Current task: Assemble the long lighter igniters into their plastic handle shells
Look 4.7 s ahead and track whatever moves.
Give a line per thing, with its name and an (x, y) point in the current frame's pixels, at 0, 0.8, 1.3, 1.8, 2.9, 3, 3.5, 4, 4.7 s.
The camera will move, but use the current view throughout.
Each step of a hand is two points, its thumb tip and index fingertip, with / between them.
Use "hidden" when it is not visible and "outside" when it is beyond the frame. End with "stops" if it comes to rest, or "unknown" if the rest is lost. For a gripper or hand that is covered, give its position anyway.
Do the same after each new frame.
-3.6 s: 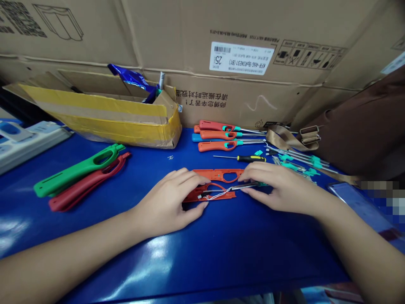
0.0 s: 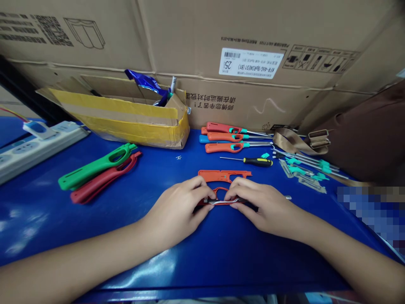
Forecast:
metal igniter tube with wires: (243, 201) (243, 201) (244, 201) (245, 202) (247, 202) (246, 202) (246, 200) (246, 205) (272, 213)
left hand: (209, 204)/(215, 202) (207, 202)/(218, 197) (213, 195)/(218, 194) (212, 192)/(218, 192) (210, 192)/(215, 191) (209, 192)/(215, 191) (213, 197)/(226, 195) (216, 205)/(224, 191) (215, 207)/(226, 193)
right hand: (234, 202)/(228, 205) (233, 205)/(234, 206) (235, 203)/(229, 204) (234, 205)/(236, 206) (242, 206)/(237, 211) (242, 208)/(234, 212) (230, 199)/(225, 195) (233, 200)/(225, 200) (251, 187)/(242, 185)

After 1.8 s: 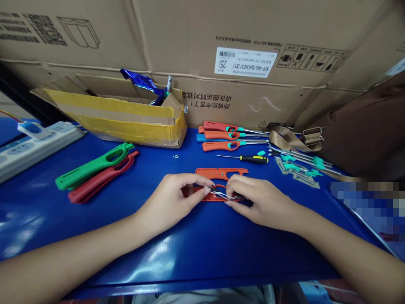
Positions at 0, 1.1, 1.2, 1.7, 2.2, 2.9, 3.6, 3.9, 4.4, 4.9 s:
metal igniter tube with wires: (240, 198) (243, 198) (242, 198) (242, 196) (242, 201) (266, 207) (258, 195) stops
left hand: (209, 189)/(215, 189) (206, 189)/(212, 189) (206, 189)/(211, 188) (210, 194)/(222, 192) (212, 202)/(221, 188) (212, 203)/(222, 190) (209, 198)/(215, 192) stops
right hand: (230, 201)/(232, 202) (238, 202)/(233, 207) (237, 204)/(230, 208) (227, 196)/(222, 192) (230, 196)/(222, 196) (247, 184)/(238, 181) (249, 195)/(241, 197) (249, 193)/(246, 199) (251, 191)/(250, 200) (247, 197)/(247, 203)

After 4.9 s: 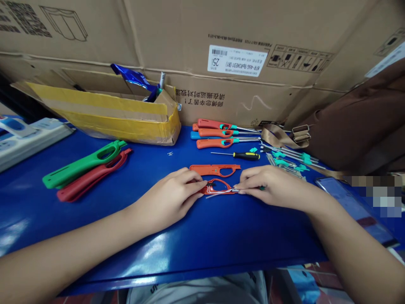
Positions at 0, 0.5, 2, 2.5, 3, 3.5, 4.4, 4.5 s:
teal plastic trigger: hidden hidden hidden hidden hidden hidden (212, 187) (217, 179)
right hand: (239, 191)/(240, 197) (241, 189)/(244, 196) (230, 191)/(235, 190) (232, 187)/(236, 190) (265, 150)/(266, 156) (289, 157)/(290, 159) (221, 190)/(219, 192) (228, 182)/(224, 187)

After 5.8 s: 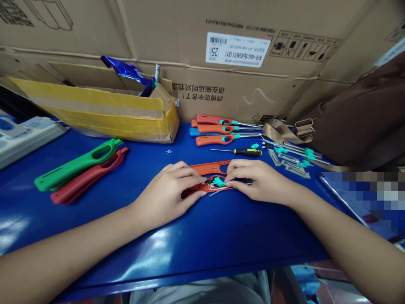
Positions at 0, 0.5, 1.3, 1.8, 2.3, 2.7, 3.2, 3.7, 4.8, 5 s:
left hand: (205, 191)/(209, 187) (206, 191)/(210, 186) (206, 191)/(211, 186) (203, 193)/(217, 185) (202, 192)/(217, 185) (203, 193)/(216, 186) (204, 194)/(216, 187) (205, 193)/(217, 187) (208, 203)/(218, 197) (210, 203)/(218, 197)
right hand: (229, 183)/(227, 188) (229, 184)/(226, 189) (225, 187)/(223, 193) (234, 179)/(232, 184) (240, 186)/(242, 193) (237, 187)/(244, 192) (234, 185)/(237, 188) (222, 199)/(221, 193) (221, 188)/(228, 184) (222, 188)/(227, 184)

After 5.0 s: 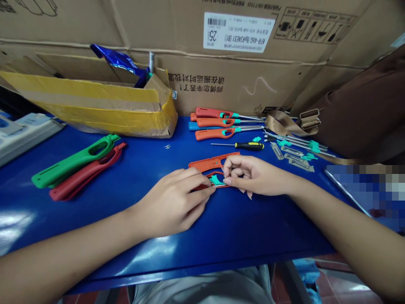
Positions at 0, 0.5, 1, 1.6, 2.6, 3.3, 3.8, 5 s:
left hand: (209, 198)/(218, 193) (208, 196)/(216, 192) (207, 192)/(212, 190) (206, 190)/(212, 191) (205, 189)/(216, 190) (207, 191)/(217, 189) (212, 186)/(219, 183) (278, 143)/(283, 136)

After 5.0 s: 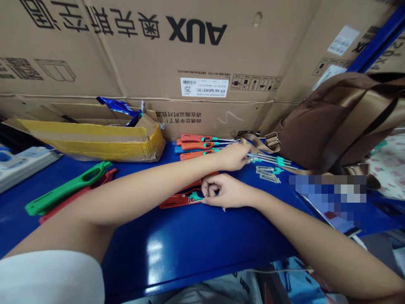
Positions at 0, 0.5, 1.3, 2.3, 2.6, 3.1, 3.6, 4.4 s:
clear lighter fuel tank: hidden (176, 188) (177, 199) (176, 200) (176, 201) (176, 201) stops
left hand: (247, 161)/(251, 155) (181, 185)/(187, 187) (179, 202)/(188, 194) (179, 202)/(190, 194) (180, 203)/(190, 195) (179, 203)/(190, 196) (179, 204)/(191, 197) (180, 206)/(191, 199)
right hand: (202, 204)/(206, 198) (202, 204)/(203, 201) (194, 197)/(197, 199) (194, 199)/(197, 203) (194, 199)/(197, 203) (193, 200)/(198, 204) stops

